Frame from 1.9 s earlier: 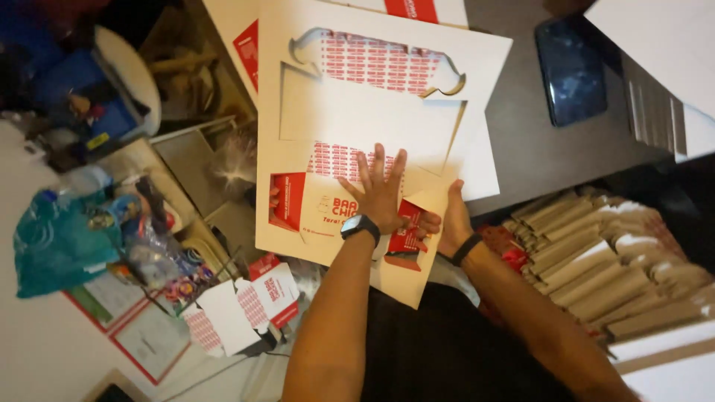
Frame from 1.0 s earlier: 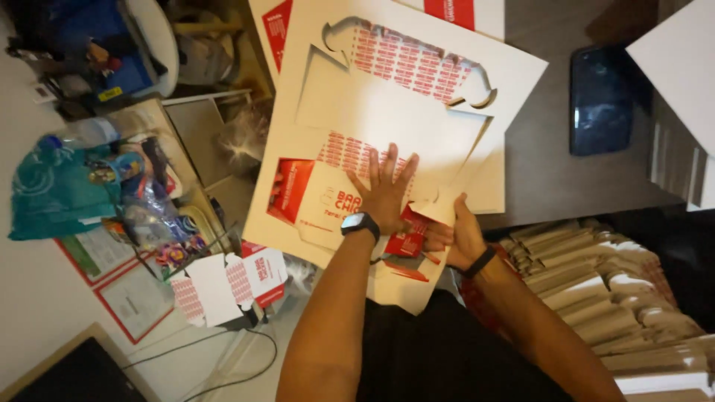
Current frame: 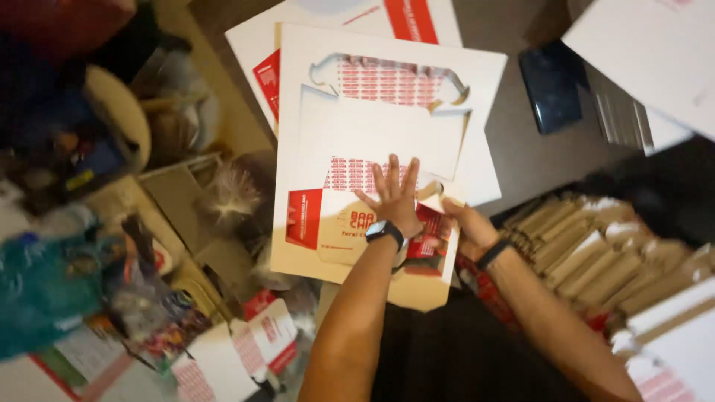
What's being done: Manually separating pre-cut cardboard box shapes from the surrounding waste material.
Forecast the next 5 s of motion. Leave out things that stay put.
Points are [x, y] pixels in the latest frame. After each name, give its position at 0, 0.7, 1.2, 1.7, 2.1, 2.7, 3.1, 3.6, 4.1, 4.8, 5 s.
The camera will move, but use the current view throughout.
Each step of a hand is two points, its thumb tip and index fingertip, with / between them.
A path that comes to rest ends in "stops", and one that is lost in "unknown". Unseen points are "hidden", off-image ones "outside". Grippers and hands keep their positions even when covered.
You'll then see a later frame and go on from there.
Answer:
white die-cut cardboard waste frames: [382, 165] [353, 157] [366, 166] [367, 163] [373, 142] [380, 173] [391, 172] [384, 172] [388, 169] stops
red and white printed box blanks: [378, 156] [356, 159] [367, 164] [371, 162] [372, 147] [383, 168] [395, 164] [385, 167] stops
left hand: [415, 230]/[414, 160] [441, 169]/[398, 111] [433, 198]/[409, 130] [429, 200]/[411, 130] [408, 202]/[412, 128] [295, 186]/[280, 178] [318, 189]/[301, 189] [304, 175]/[289, 172] [302, 208]/[279, 180] [296, 189]/[291, 184] [289, 191]/[281, 181]
right hand: [442, 199]/[440, 208] [406, 214]/[425, 214] [431, 212]/[431, 213] [424, 208]/[427, 207] [426, 233]/[440, 212] [380, 192]/[375, 196] [314, 162]/[326, 188] [314, 189]/[325, 207] stops

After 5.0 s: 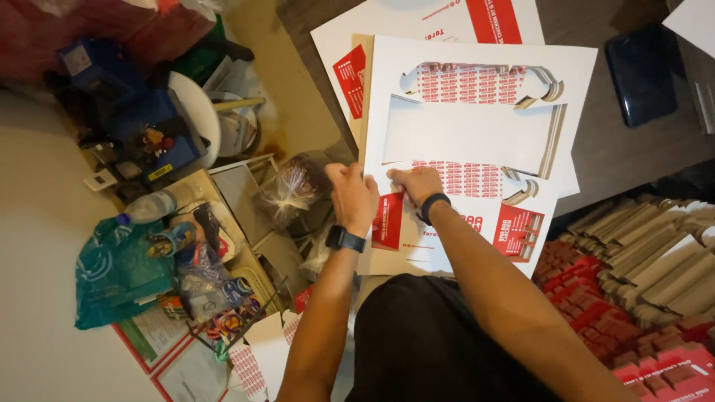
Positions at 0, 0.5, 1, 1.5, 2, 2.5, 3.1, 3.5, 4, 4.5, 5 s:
white die-cut cardboard waste frames: [469, 159] [465, 160] [465, 156] [474, 160] [462, 158] [467, 158] [471, 162] [473, 160] [483, 165] [473, 210] [492, 248]
red and white printed box blanks: [467, 156] [462, 157] [462, 155] [469, 157] [462, 156] [465, 158] [464, 155] [467, 158] [472, 156] [463, 173] [469, 193]
left hand: [369, 179]/[362, 170] [395, 151]/[366, 148] [392, 152]/[374, 150] [389, 162]/[373, 158] [384, 159]/[370, 159] [387, 163]/[373, 161] [398, 172]/[380, 168] [393, 193]/[377, 188] [419, 236]/[399, 231] [424, 259]/[417, 266] [424, 284]/[418, 287]
right hand: [391, 177]/[398, 192] [391, 178]/[398, 195] [393, 174]/[398, 192] [394, 176]/[401, 193] [398, 183]/[400, 197] [399, 182]/[398, 187] [404, 179]/[403, 193] [397, 224]/[415, 228] [406, 224]/[413, 215] [527, 245]/[557, 186] [549, 275]/[572, 225]

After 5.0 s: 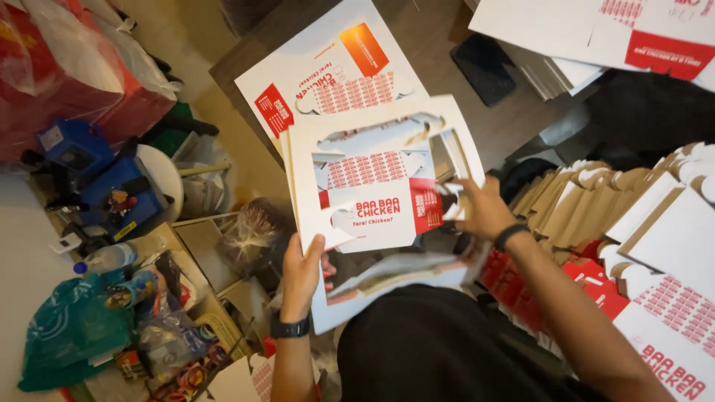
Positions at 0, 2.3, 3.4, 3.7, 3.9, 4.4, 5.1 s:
white die-cut cardboard waste frames: [385, 207] hidden [66, 275] [84, 223] [77, 214] [110, 197] [254, 170]
red and white printed box blanks: [374, 179] [482, 6] [355, 138] stops
right hand: [452, 231]/[454, 182] outside [245, 259]/[212, 177] [225, 248]/[216, 190] [224, 236]/[211, 163] [305, 207]/[274, 164] [352, 212]/[310, 154]

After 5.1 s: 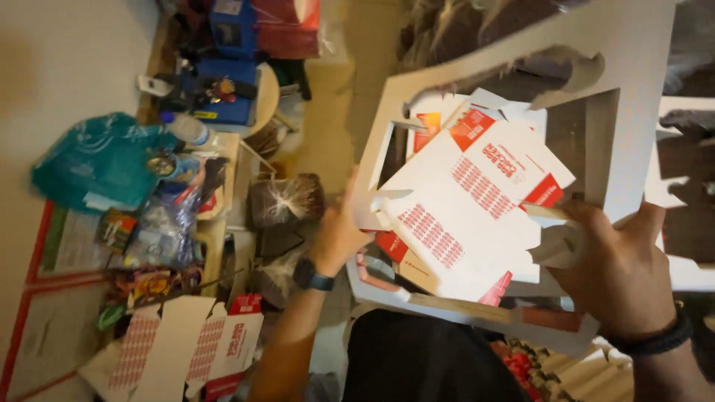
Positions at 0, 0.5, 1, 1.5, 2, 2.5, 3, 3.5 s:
white die-cut cardboard waste frames: [508, 179] [543, 238] outside outside outside outside outside outside
left hand: [375, 232]/[355, 169] [434, 223]/[453, 186] [619, 167]/[647, 152] [704, 180]/[713, 161] [684, 206]/[681, 179] [676, 213]/[676, 181] [640, 217]/[627, 180] [457, 237]/[428, 216]
right hand: [548, 261]/[571, 202] [621, 298]/[652, 234] outside outside outside outside outside [652, 154]/[673, 129]

